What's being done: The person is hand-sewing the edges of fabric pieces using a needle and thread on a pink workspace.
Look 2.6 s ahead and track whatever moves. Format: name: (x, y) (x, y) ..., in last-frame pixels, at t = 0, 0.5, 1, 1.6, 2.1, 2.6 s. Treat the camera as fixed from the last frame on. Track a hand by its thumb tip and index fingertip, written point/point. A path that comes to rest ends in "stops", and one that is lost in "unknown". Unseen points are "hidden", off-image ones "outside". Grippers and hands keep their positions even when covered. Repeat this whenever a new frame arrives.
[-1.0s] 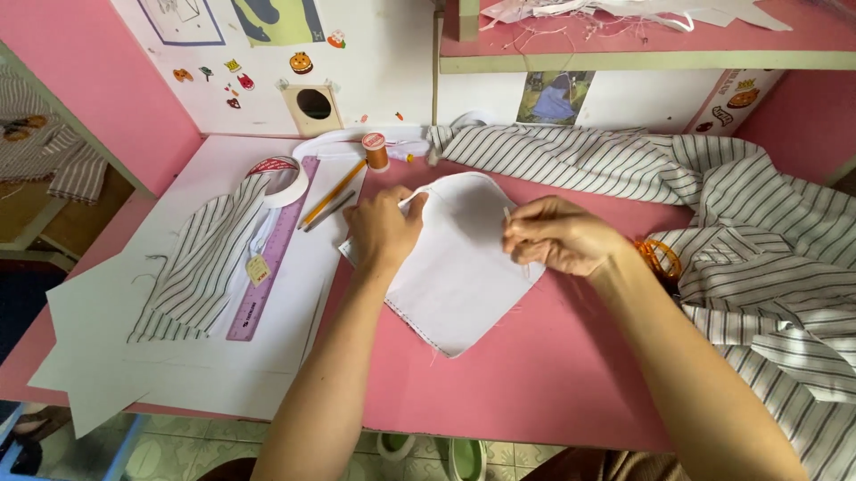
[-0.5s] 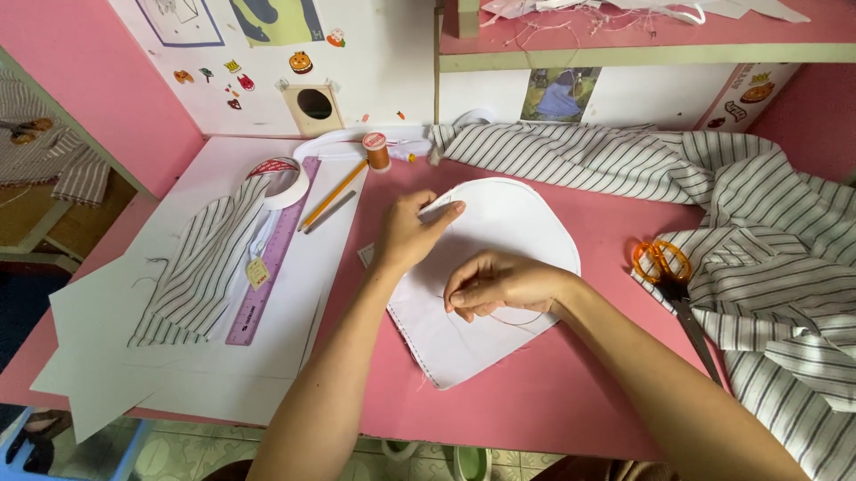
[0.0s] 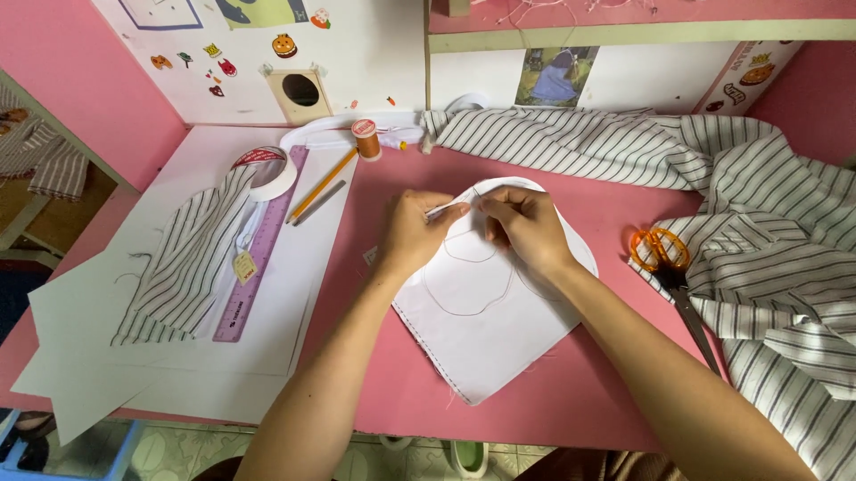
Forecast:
white fabric piece: (484, 287) (487, 282) (481, 289) (484, 289) (486, 330) (481, 339)
sewing needle with orange thread: (477, 199) (472, 202) (473, 200) (471, 193) (489, 230) (492, 238)
left hand: (459, 207)/(459, 211) (461, 206)/(461, 193) (455, 209)/(472, 209) (455, 209)/(476, 206) (483, 236)/(491, 226) (495, 249)/(494, 244)
right hand: (482, 202)/(474, 210) (480, 204)/(474, 213) (483, 203)/(475, 212) (480, 202)/(472, 211) (494, 210)/(495, 222) (494, 226)/(501, 241)

